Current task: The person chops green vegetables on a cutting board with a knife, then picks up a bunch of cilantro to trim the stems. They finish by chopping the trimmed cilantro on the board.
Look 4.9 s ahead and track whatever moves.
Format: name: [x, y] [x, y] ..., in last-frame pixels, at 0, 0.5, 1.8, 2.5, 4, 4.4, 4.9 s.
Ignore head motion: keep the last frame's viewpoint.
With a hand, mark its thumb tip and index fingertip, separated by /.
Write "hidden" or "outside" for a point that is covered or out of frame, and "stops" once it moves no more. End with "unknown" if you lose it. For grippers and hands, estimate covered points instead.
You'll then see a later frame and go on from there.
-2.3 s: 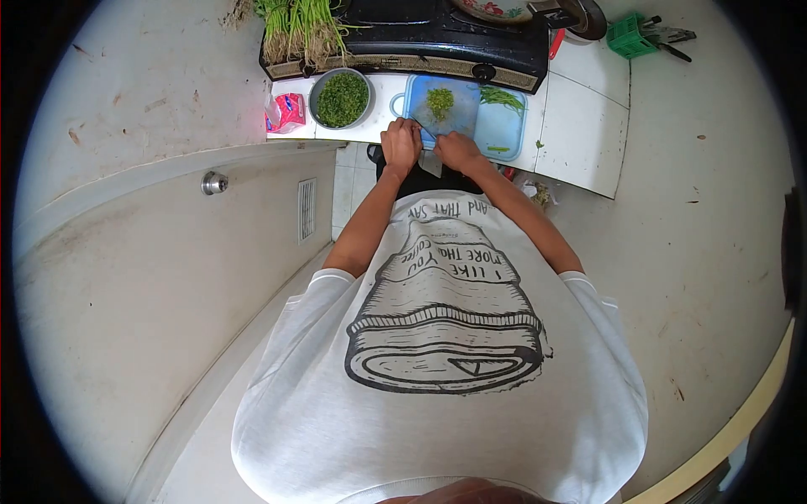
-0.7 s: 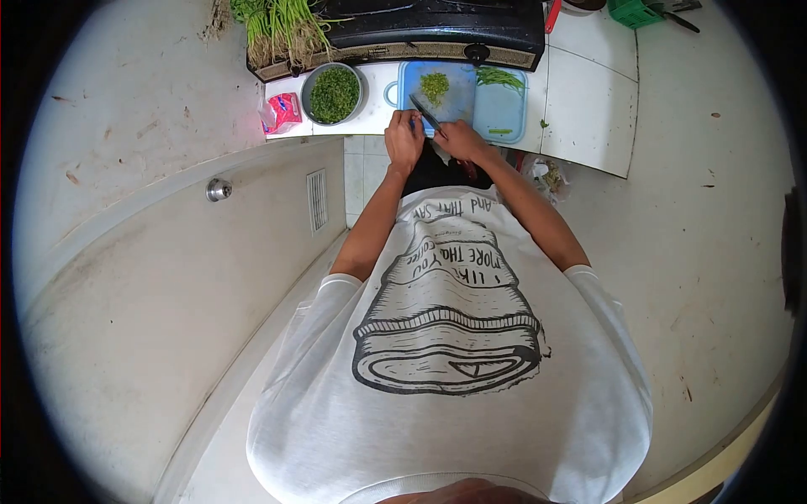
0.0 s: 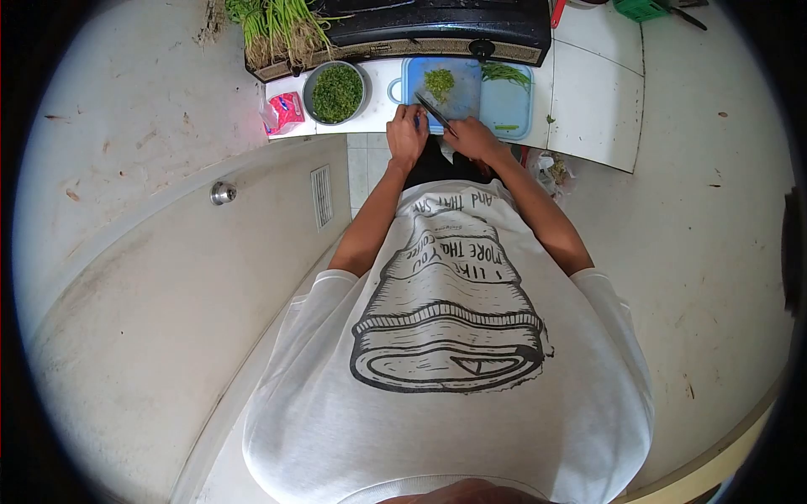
kitchen knife: [438, 115] [439, 111] [441, 120] [447, 114] [460, 115] [459, 127] [495, 158]
left hand: [422, 115]/[421, 112] [428, 116]/[420, 107] [426, 113]/[425, 113] [421, 100]/[422, 98] [415, 112]/[446, 96] [414, 102]/[438, 85] [471, 108]/[487, 102]
right hand: [445, 133]/[452, 133] [451, 132]/[457, 133] [448, 140]/[455, 140] [455, 136]/[463, 136] [457, 135]/[481, 135] [453, 146]/[476, 155] [490, 172]/[484, 192]

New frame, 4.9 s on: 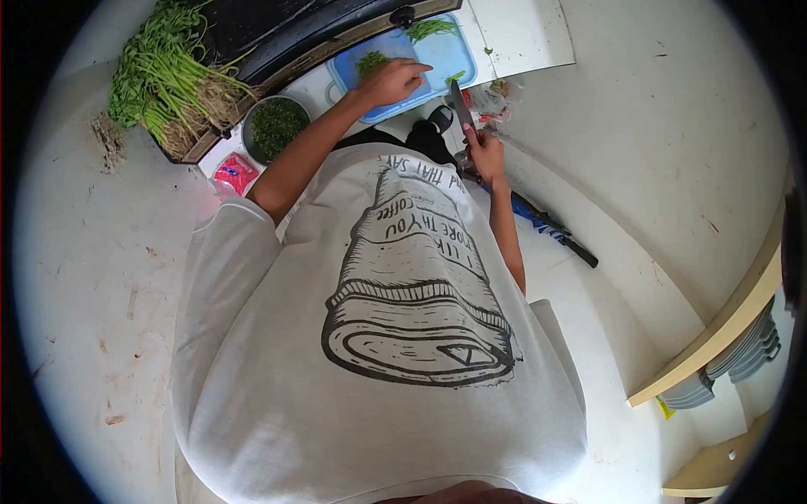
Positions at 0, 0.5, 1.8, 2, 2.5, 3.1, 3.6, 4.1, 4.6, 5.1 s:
kitchen knife: [463, 111] [475, 106] [413, 109] [414, 109] [435, 108] [409, 100] [415, 95] [412, 92] [406, 93] [403, 92]
short bundle of green stems: [455, 76] [455, 76] [379, 102] [377, 101] [371, 103] [363, 103] [379, 97] [374, 87] stops
left hand: [421, 78]/[433, 65] [450, 72]/[454, 69] [375, 114]/[378, 100] [377, 113]/[376, 95] [373, 132]/[363, 110] [370, 111]/[357, 93] [382, 117]/[372, 97] [376, 99]/[376, 93] [375, 97]/[379, 85] [378, 98]/[380, 85]
right hand: [467, 127]/[468, 145] [484, 109]/[484, 124] [425, 108]/[434, 115] [427, 107]/[436, 113] [453, 112]/[455, 118] [429, 111]/[429, 111] [435, 110]/[439, 110] [431, 107]/[438, 104] [422, 108]/[429, 98] [421, 109]/[428, 98]

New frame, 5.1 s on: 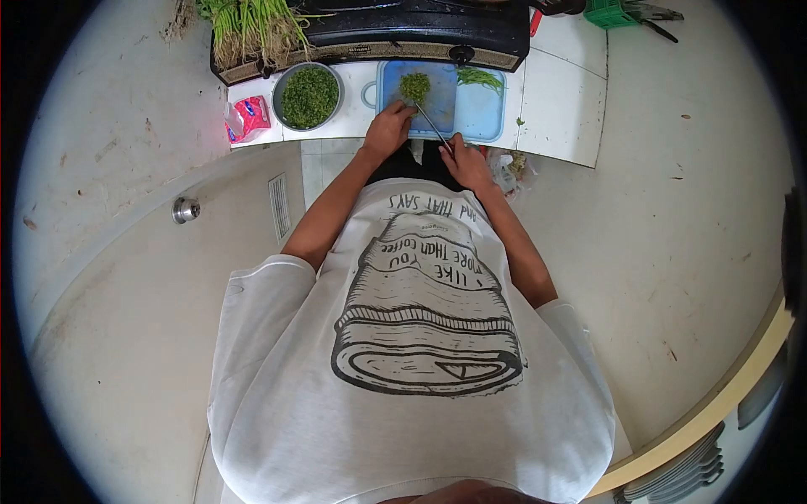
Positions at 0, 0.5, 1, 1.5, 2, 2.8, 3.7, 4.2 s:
kitchen knife: [434, 127] [429, 125] [430, 126] [432, 126] [417, 123] [411, 118] [421, 115] [414, 116]
left hand: [408, 121]/[416, 111] [408, 120]/[416, 114] [409, 122]/[417, 115] [409, 125]/[417, 116] [392, 123]/[398, 113] stops
right hand: [441, 149]/[454, 144] [439, 145]/[450, 144] [440, 149]/[453, 145] [442, 151]/[453, 142] [427, 144]/[438, 140] [421, 138]/[433, 134] [423, 128]/[436, 126] [419, 136]/[433, 135]

